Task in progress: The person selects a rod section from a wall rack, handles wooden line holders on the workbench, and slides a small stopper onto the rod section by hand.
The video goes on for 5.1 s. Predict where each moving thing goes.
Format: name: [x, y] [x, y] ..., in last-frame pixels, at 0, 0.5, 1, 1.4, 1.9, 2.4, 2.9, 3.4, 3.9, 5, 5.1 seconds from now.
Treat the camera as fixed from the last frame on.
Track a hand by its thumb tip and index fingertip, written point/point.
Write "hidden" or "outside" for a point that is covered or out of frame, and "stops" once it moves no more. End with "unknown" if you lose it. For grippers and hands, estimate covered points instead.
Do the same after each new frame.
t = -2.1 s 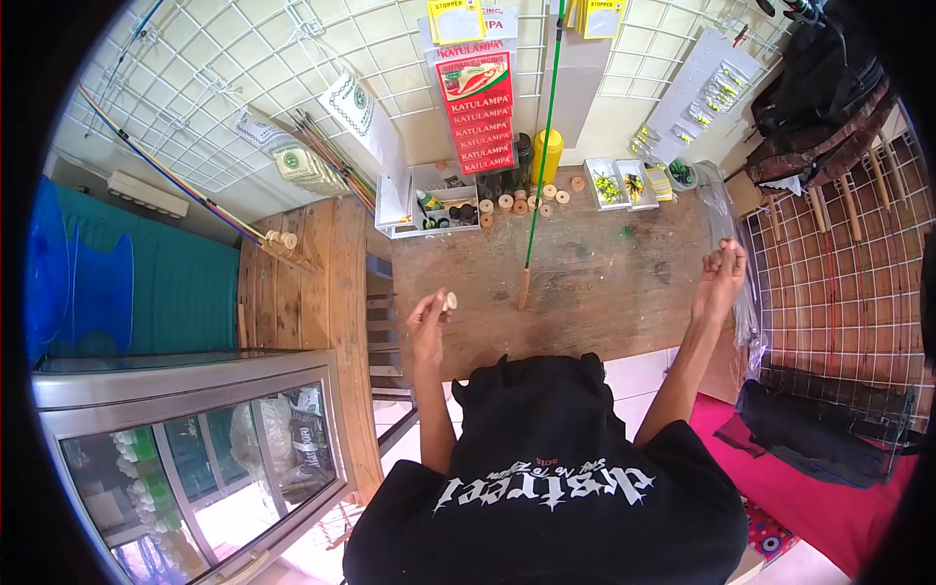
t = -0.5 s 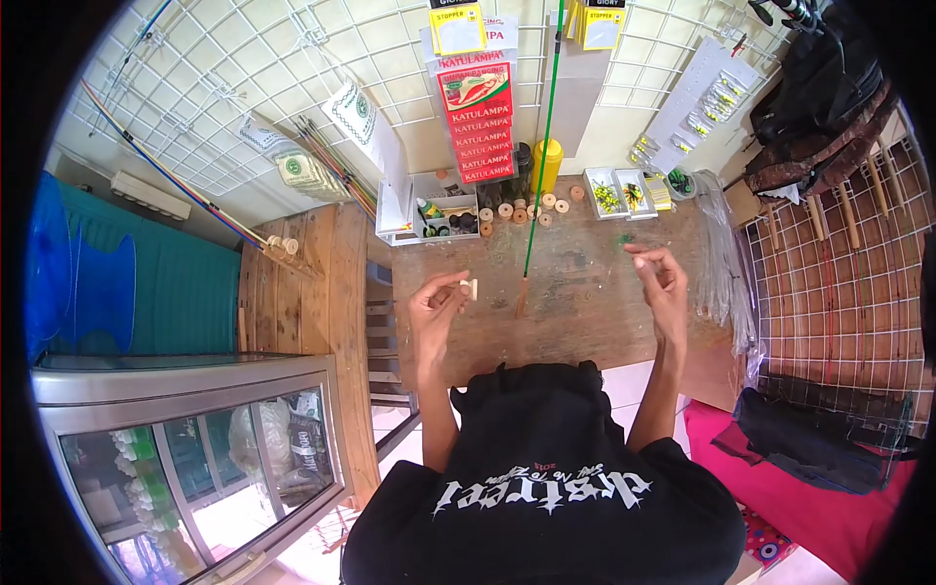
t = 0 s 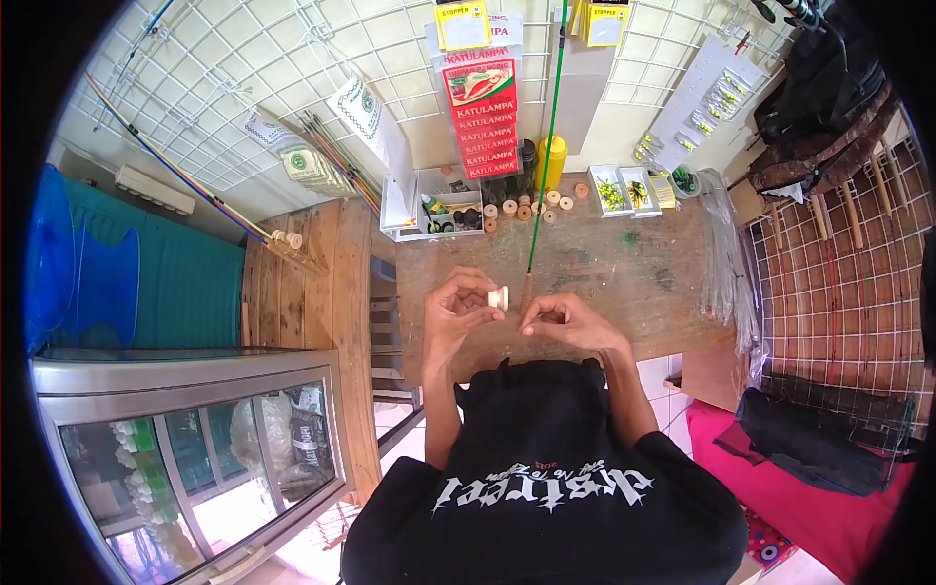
green fishing rod with wooden handle: [548, 149] [548, 149] [548, 149] [548, 149] [548, 149] [548, 149] [548, 149] [548, 149] [557, 100] stops
small wooden line spool: [499, 298] [481, 292] [435, 293] [419, 299] [389, 321] [480, 317] [479, 321] hidden hidden hidden hidden
left hand: [503, 316]/[491, 288] [487, 305]/[476, 282] [437, 300]/[425, 284] [419, 304]/[411, 293] [378, 314]/[379, 309] [488, 324]/[482, 311] [488, 319]/[480, 304] [538, 264]/[531, 240] [535, 256]/[531, 238] [538, 248]/[531, 245] [541, 243]/[534, 243]
right hand: [525, 332]/[525, 332] [581, 283]/[578, 282] [664, 263]/[660, 262] [689, 253]/[687, 251] [707, 264]/[706, 263] [603, 271]/[604, 269] [547, 236]/[555, 227] [539, 234]/[552, 221] [537, 249]/[550, 230] [546, 241]/[557, 225] [548, 240]/[558, 223]

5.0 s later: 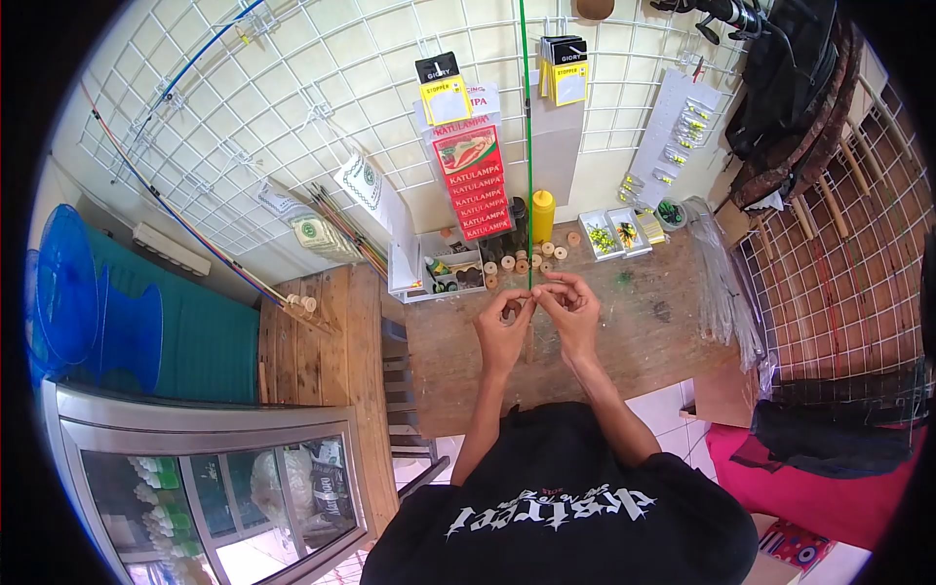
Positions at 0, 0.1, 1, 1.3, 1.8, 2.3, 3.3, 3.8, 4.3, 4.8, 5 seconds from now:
left hand: [533, 298]/[526, 296] [535, 294]/[529, 294] [528, 281]/[524, 282] [530, 280]/[525, 280] [529, 277]/[525, 278] [529, 273]/[523, 269] [532, 268]/[521, 250] [528, 266]/[522, 250] [528, 267]/[526, 255] [537, 269]/[526, 252] [538, 269]/[529, 252]
right hand: [539, 291]/[547, 275] [540, 290]/[548, 273] [557, 284]/[561, 270] [558, 283]/[560, 269] [558, 283]/[562, 269] [539, 266]/[543, 258] [532, 261]/[535, 253] [535, 262]/[533, 241] [538, 258]/[536, 249] [537, 246]/[537, 244] [540, 230]/[540, 228]

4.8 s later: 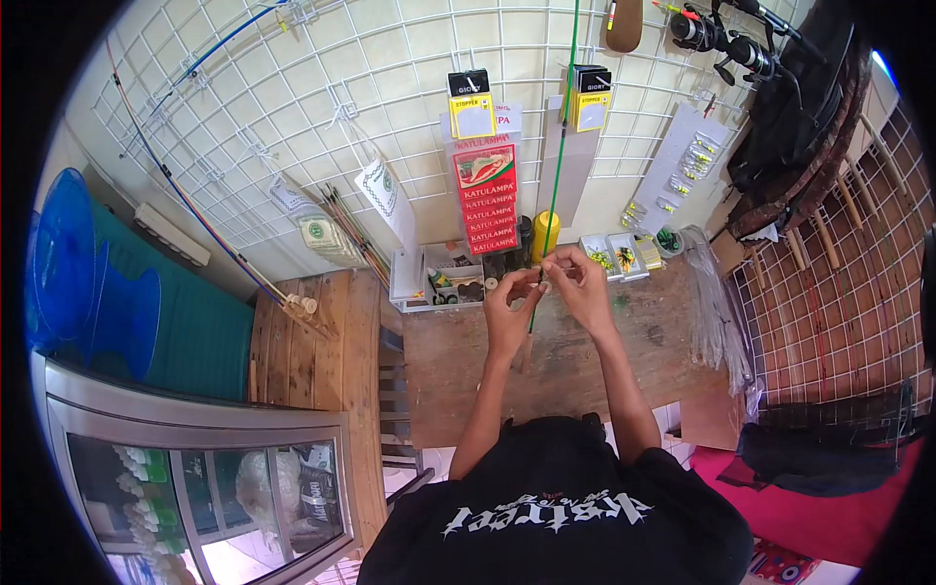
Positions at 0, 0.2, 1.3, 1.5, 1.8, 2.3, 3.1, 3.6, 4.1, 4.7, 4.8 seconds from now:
green fishing rod with wooden handle: [557, 175] [552, 175] [553, 153] [546, 161] [531, 163] [545, 170] [550, 184] [491, 199] [547, 171] [604, 182] [601, 191]
left hand: [546, 287]/[536, 270] [546, 287]/[538, 270] [543, 275]/[542, 269] [544, 278]/[544, 274] [540, 278]/[545, 282] [561, 303]/[558, 279] [555, 344]/[545, 314] [547, 340]/[532, 310] [553, 340]/[550, 328] [558, 281]/[542, 237] [573, 242]/[558, 195]
right hand: [548, 265]/[548, 263] [553, 249]/[553, 248] [603, 158]/[610, 141] [672, 122]/[681, 110] [783, 121]/[786, 110] [603, 239]/[600, 221] [575, 247]/[563, 244] [679, 125]/[676, 97] [644, 168]/[636, 144] [605, 243]/[589, 241] [603, 252]/[589, 245]

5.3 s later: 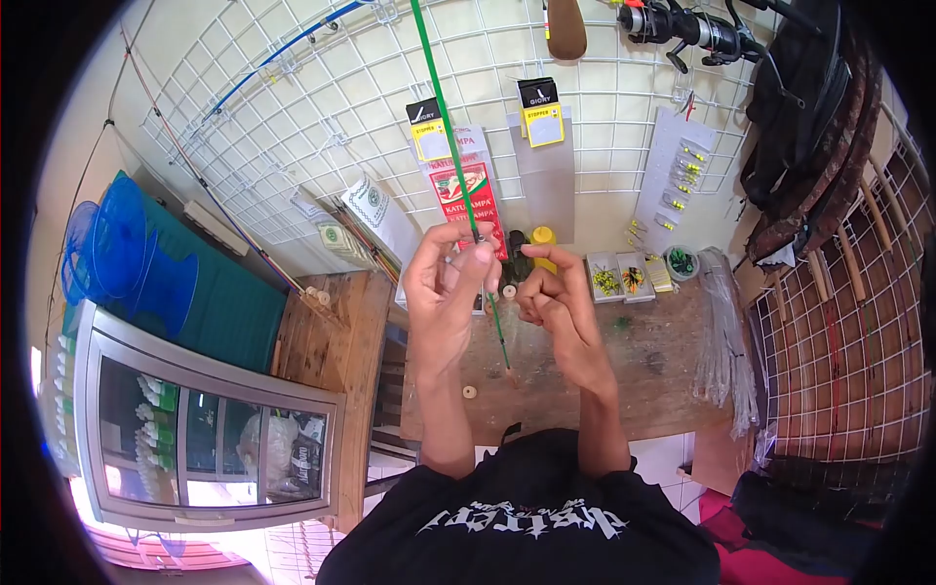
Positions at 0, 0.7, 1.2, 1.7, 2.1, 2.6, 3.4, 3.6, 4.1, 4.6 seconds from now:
green fishing rod with wooden handle: [472, 222] [470, 228] [489, 232] [500, 230] [500, 228] [494, 221] [489, 215] [490, 207] [493, 188] [513, 176]
left hand: [488, 248]/[486, 226] [474, 257]/[474, 237] [487, 269]/[483, 255] [494, 267]/[494, 258] [494, 269]/[492, 251] [488, 266]/[475, 240] [486, 251]/[486, 235] [485, 234]/[487, 220] [486, 204]/[494, 197] [499, 193]/[507, 188]
right hand: [531, 299]/[527, 252] [521, 288]/[520, 277] [504, 296]/[512, 275] [508, 289]/[522, 274] [505, 282]/[516, 248] [500, 273]/[504, 250] [532, 195]/[530, 192] [576, 108]/[564, 103] [672, 16]/[653, 7] [546, 58]/[538, 58]

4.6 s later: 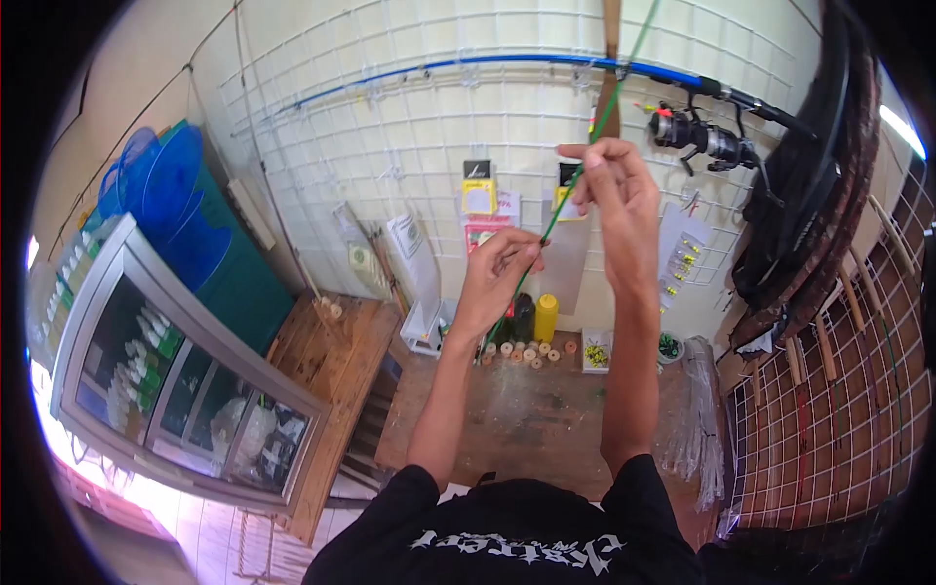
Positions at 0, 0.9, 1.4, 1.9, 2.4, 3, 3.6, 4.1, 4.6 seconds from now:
green fishing rod with wooden handle: [546, 237] [552, 307] [549, 327] [594, 313] [617, 306] [622, 315] [622, 322] stops
left hand: [533, 247]/[538, 246] [543, 311]/[548, 309] [506, 342]/[511, 338] [622, 303]/[620, 292] [624, 305]/[626, 301] [619, 319]/[627, 307] unknown
right hand: [592, 155]/[586, 154] [637, 285]/[635, 281] [587, 319]/[586, 314] [579, 328]/[578, 322] [612, 325]/[608, 321] [625, 332]/[633, 329] [628, 334]/[637, 335] [631, 336]/[639, 330] [640, 333]/[642, 327]

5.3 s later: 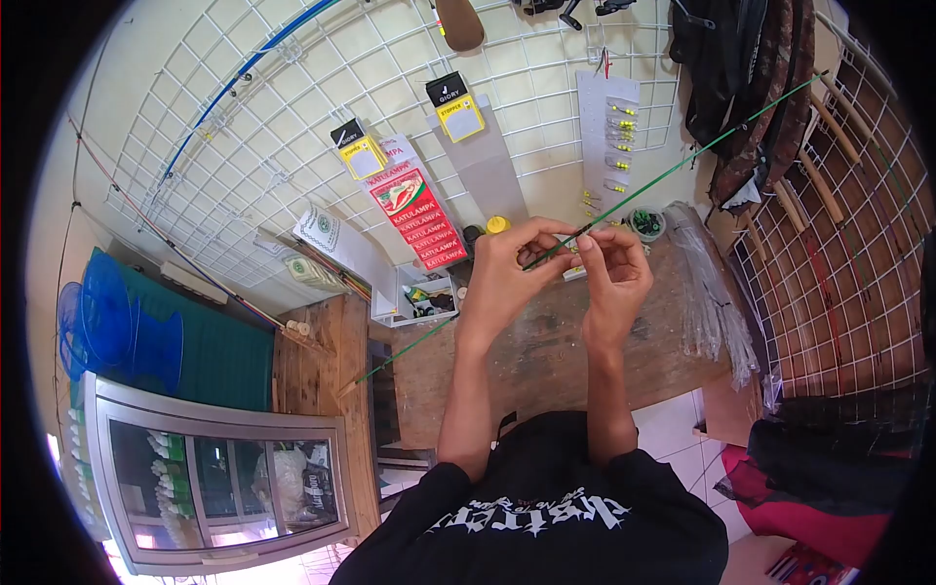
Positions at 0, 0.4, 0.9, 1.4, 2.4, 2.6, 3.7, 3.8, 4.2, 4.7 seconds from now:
right hand: [583, 240]/[596, 234] [577, 242]/[589, 235] [589, 239]/[591, 239] [596, 234]/[596, 232] [594, 235]/[585, 225] [591, 238]/[587, 227] [588, 235]/[588, 230] [586, 236]/[587, 233] [648, 226]/[641, 223] [741, 201]/[735, 196]

